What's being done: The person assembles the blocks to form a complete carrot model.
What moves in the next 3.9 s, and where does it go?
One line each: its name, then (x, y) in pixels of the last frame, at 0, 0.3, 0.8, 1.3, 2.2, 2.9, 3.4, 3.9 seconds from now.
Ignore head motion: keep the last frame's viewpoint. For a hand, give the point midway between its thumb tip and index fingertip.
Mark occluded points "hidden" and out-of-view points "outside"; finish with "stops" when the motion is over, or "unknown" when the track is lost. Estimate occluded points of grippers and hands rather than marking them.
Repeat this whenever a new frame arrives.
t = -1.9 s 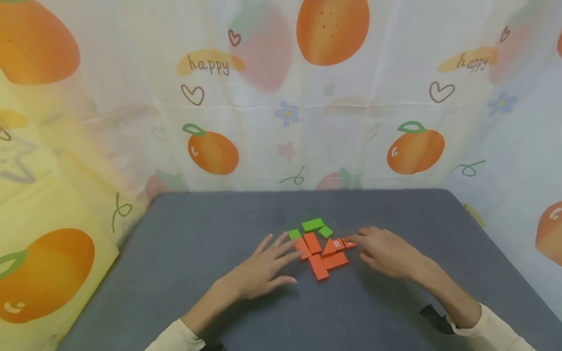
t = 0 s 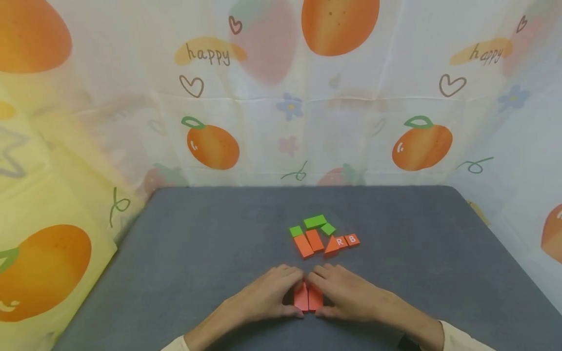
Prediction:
left hand: (298, 303) (300, 300) (301, 299) (304, 297) (305, 295) (304, 290) (300, 311) (303, 310)
right hand: (303, 298) (305, 299) (305, 299) (306, 296) (306, 298) (308, 281) (300, 255) (299, 255)

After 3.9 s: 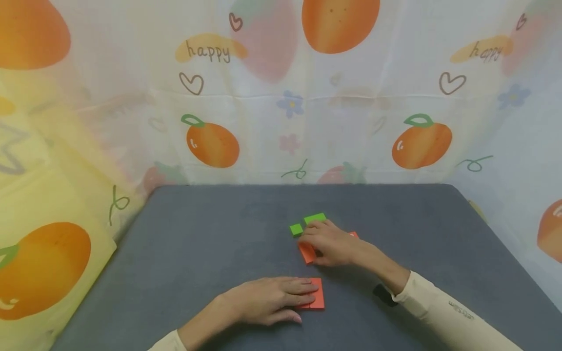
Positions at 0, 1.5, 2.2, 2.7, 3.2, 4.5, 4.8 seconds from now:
orange rectangular block: (307, 252) (339, 290) (338, 289) (338, 290) (338, 289) (333, 284) (333, 284)
left hand: (303, 308) (312, 301) stops
right hand: (299, 253) (317, 285) (316, 283) (316, 284) (315, 283) (336, 236) (335, 242)

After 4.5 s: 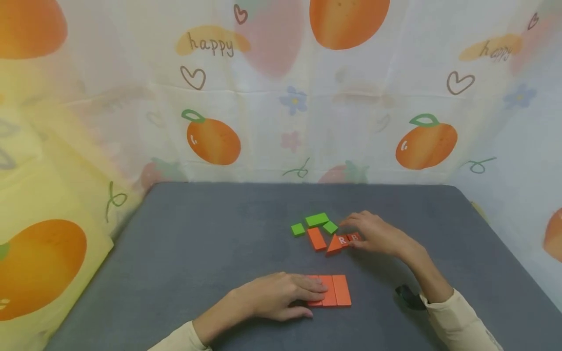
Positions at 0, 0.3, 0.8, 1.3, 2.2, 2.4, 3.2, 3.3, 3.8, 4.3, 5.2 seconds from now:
orange square block with letter R: (342, 240) (343, 240) (343, 241) (343, 240) (348, 231) (344, 243) (330, 313) (330, 322) (329, 324) (323, 315) (323, 314)
right hand: (339, 237) (337, 243) (337, 244) (337, 243) (342, 234) (339, 245) (323, 317) (323, 324) (328, 342) (325, 346) (327, 350)

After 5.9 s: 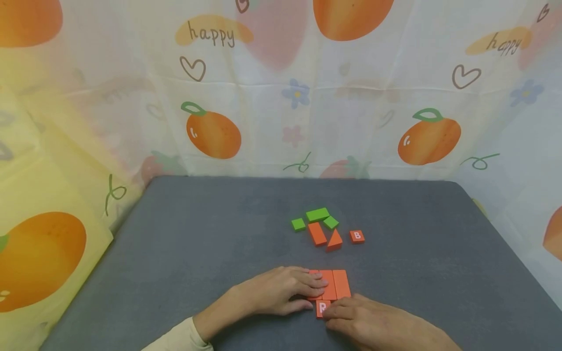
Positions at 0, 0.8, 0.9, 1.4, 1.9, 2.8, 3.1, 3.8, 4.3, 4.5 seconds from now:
orange square block with letter B: (357, 236) (357, 236) (357, 236) (357, 237) (363, 239) (364, 258) (360, 271) (343, 308) stops
right hand: (327, 335) (345, 270) (349, 258) (352, 240) (357, 239) (357, 259) (350, 276) (332, 312) stops

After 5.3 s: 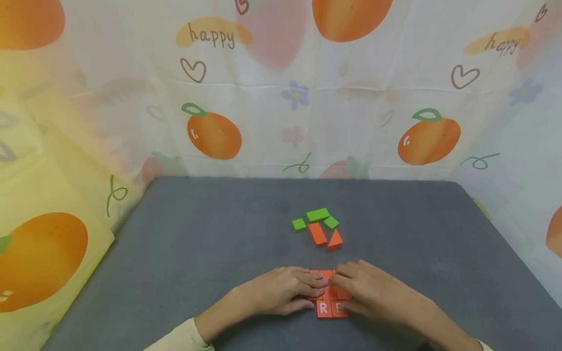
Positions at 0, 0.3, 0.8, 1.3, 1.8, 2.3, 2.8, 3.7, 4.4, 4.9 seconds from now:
orange rectangular block: (317, 234) (317, 234) (316, 234) (316, 232) (315, 231) (324, 235) (331, 255) (337, 308) (334, 330) (334, 327)
right hand: (329, 297) (323, 257) (309, 243) (306, 246) (309, 243) (314, 244) (324, 259) (332, 314) (326, 334) (317, 323)

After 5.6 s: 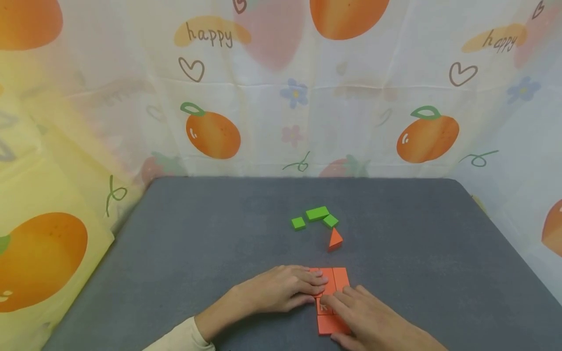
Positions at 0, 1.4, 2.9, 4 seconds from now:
orange triangular block: (335, 239) (335, 239) (341, 249) (345, 263)
right hand: (319, 320) (322, 283) (336, 251) (338, 266)

